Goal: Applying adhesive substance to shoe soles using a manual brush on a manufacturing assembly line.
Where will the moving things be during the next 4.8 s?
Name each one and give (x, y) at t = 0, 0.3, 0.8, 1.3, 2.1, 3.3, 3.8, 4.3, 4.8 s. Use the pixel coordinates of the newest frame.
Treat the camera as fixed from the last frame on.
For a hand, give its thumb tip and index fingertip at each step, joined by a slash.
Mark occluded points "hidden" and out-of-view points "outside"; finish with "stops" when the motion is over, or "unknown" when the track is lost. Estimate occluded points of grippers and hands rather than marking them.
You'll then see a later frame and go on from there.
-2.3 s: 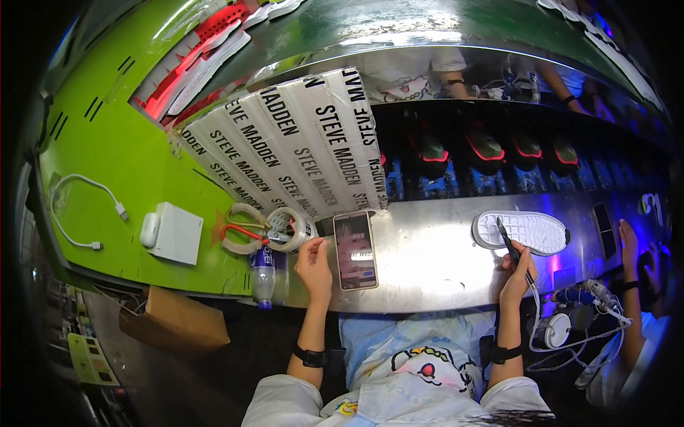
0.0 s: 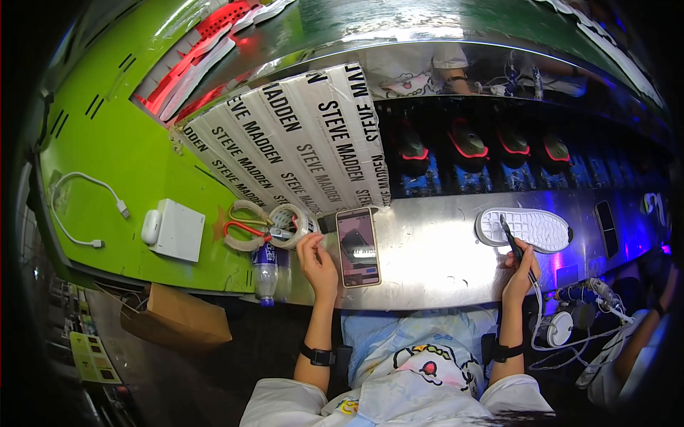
left hand: (320, 247)/(321, 237) (321, 251)/(324, 240) (319, 246)/(322, 241) (321, 270)/(319, 261) (328, 235)/(330, 228) (355, 223)/(358, 216) (327, 264)/(331, 254) (322, 272)/(332, 268) (326, 270)/(339, 272)

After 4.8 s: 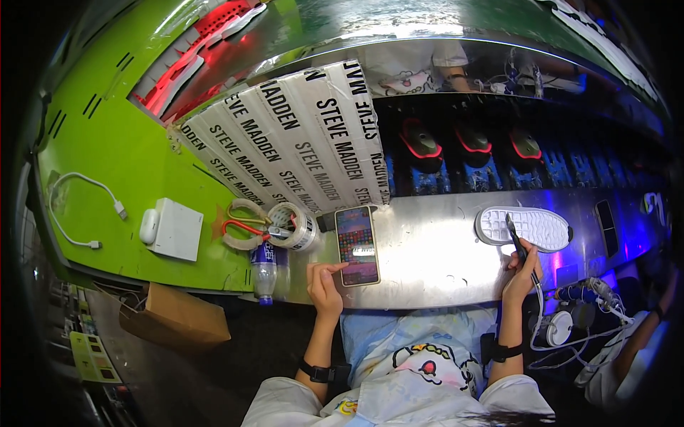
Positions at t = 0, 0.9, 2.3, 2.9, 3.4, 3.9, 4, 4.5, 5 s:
black adhesive brush with hose: (517, 244) (518, 243) (509, 242) (523, 248) (535, 259) (474, 274) (444, 287) (448, 311) (502, 306)
white shoe sole: hidden hidden (611, 35) (566, 32) (489, 190) (443, 249) (444, 243) (454, 228) (447, 281)
left hand: (325, 269)/(338, 271) (338, 260)/(345, 256) outside (544, 26)/(528, 12) (407, 203)/(457, 195) (404, 245)/(437, 243) (406, 242)/(442, 242) (421, 222)/(455, 229) (456, 246)/(467, 267)
right hand: (535, 249)/(521, 241) (535, 248)/(521, 241) (522, 247)/(508, 241) (529, 256)/(524, 246) (525, 266)/(528, 252) (454, 284)/(457, 265) (449, 286)/(450, 270) (441, 316)/(430, 304) (491, 316)/(482, 309)

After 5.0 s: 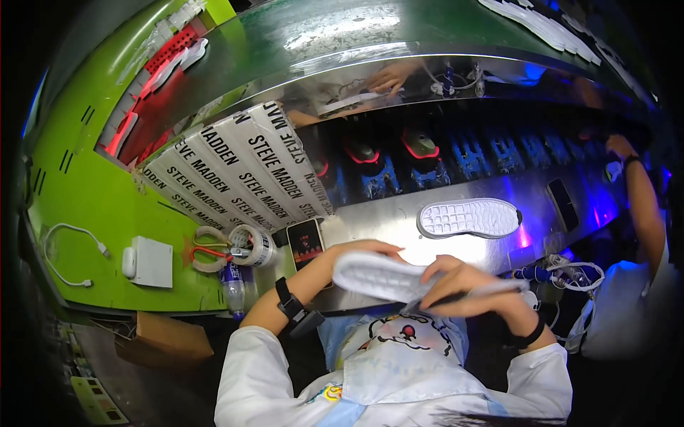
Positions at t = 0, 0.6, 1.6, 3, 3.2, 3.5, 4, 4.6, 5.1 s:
black adhesive brush with hose: (444, 298) (403, 258) (425, 292) (533, 231) (536, 228) (473, 223) (418, 225) (447, 219) (455, 217)
white shoe sole: (390, 280) (379, 230) (421, 256) (142, 103) stops
white shoe sole: (524, 23) (524, 23) (524, 23) (502, 33) (437, 9) (393, 187) (396, 244) (417, 236) (426, 234)
left hand: (400, 246)/(414, 264) (356, 228)/(386, 211) (416, 233)/(425, 245) (480, 12)/(464, 10) (433, 7)/(425, 10) (374, 231)/(360, 242) (312, 275)/(312, 271) (307, 274)/(307, 274) unknown
right hand: (435, 307)/(424, 302) (388, 278)/(382, 265) (416, 296)/(412, 296) (525, 246)/(525, 238) (532, 247)/(534, 232) (478, 240)/(474, 214) (424, 234)/(419, 220) (452, 228)/(447, 213) (462, 228)/(456, 213)

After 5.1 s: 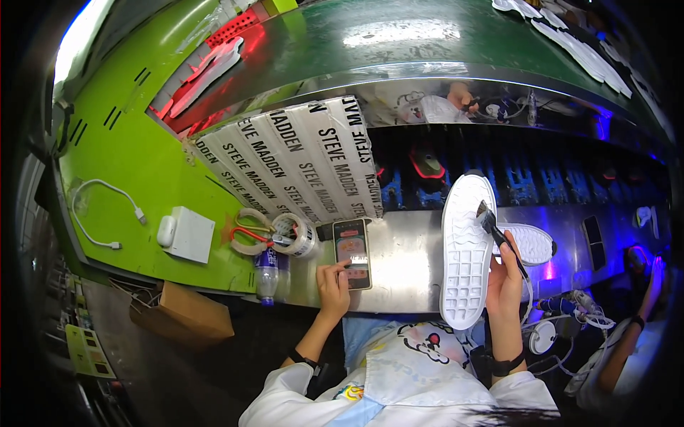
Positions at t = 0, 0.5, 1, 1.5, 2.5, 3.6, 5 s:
black adhesive brush with hose: (500, 237) (507, 236) (438, 289) (436, 309) (454, 262) (495, 292) (574, 249)
white shoe sole: (467, 250) (475, 249) (439, 238) (448, 235) (431, 234) (458, 264) (216, 83)
white shoe sole: (570, 50) (570, 50) (570, 50) (570, 50) (570, 50) (570, 50) (525, 40)
right hand: (505, 248)/(501, 233) (513, 247)/(510, 231) (440, 284)/(438, 268) (427, 313)/(416, 302) (433, 279)/(430, 265) (478, 296)/(473, 297) (576, 268)/(580, 252)

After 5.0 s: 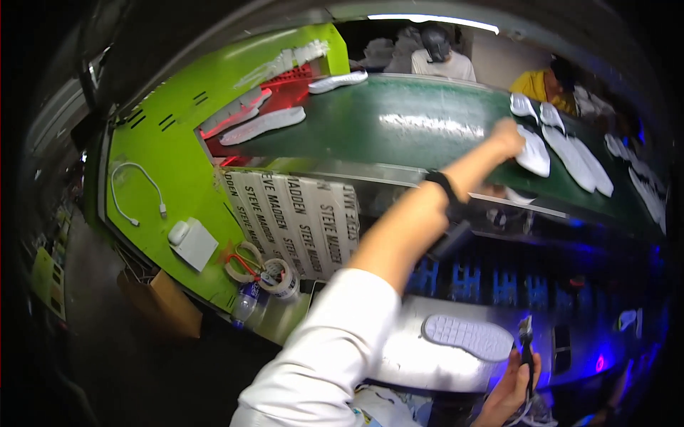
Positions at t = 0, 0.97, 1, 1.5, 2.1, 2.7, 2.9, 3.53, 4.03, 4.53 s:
black adhesive brush with hose: (527, 350) (430, 331) (431, 331) (393, 354) (374, 369) (417, 378) (403, 347) (380, 358) (394, 375) (438, 381)
white shoe sole: (531, 149) (395, 337) (395, 336) (397, 321) (406, 316) (384, 334) (399, 314) (394, 300) (416, 342) (402, 350)
left hand: (516, 142)/(510, 139) (310, 332)/(315, 329) (313, 331)/(319, 327) (367, 314)/(396, 323) (383, 303)/(406, 316) (388, 315)/(402, 331) (375, 304)/(415, 311) (374, 290)/(414, 297) (410, 326)/(421, 345) (419, 338)/(413, 349)
right hand: (525, 367)/(534, 353) (433, 339)/(436, 324) (434, 339)/(437, 324) (396, 350)/(397, 338) (366, 374)/(361, 361) (409, 382)/(404, 369) (405, 349)/(408, 335) (367, 354)/(362, 349) (381, 375)/(379, 373) (433, 382)/(427, 382)

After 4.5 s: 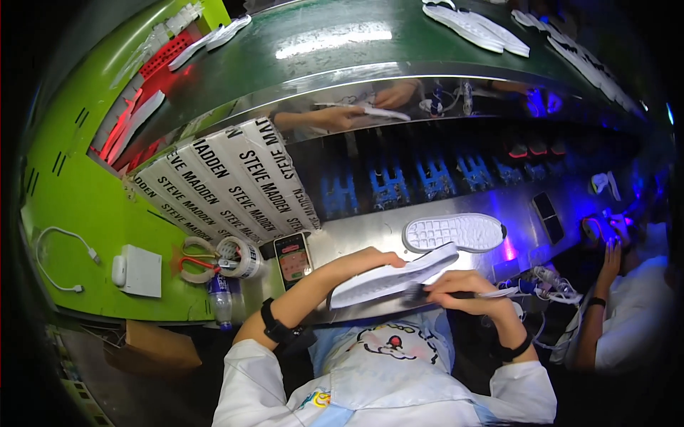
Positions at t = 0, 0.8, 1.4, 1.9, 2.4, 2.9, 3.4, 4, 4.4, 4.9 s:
black adhesive brush with hose: (447, 295) (492, 244) (513, 239) (399, 245) (398, 238) (363, 310) (389, 319) (424, 278) (394, 299) (397, 287)
white shoe sole: (393, 278) (135, 126) stops
white shoe sole: (463, 28) (438, 15) (393, 57) (376, 280) (371, 270) (361, 233) (401, 265) (392, 248) (377, 241) (386, 223)
left hand: (405, 258)/(403, 272) (462, 44)/(457, 24) (360, 77)/(348, 52) (298, 293)/(293, 278) (347, 274)/(380, 268) (328, 243)/(364, 233) (374, 248)/(394, 258) (355, 234)/(398, 236) (350, 240)/(388, 225) (362, 219)/(403, 218)
right hand: (443, 298)/(436, 300) (492, 261)/(495, 242) (524, 262)/(525, 235) (411, 253)/(406, 239) (408, 247)/(403, 232) (363, 313)/(355, 302) (385, 328)/(369, 320) (422, 289)/(417, 274) (377, 299)/(372, 288) (386, 285)/(379, 292)

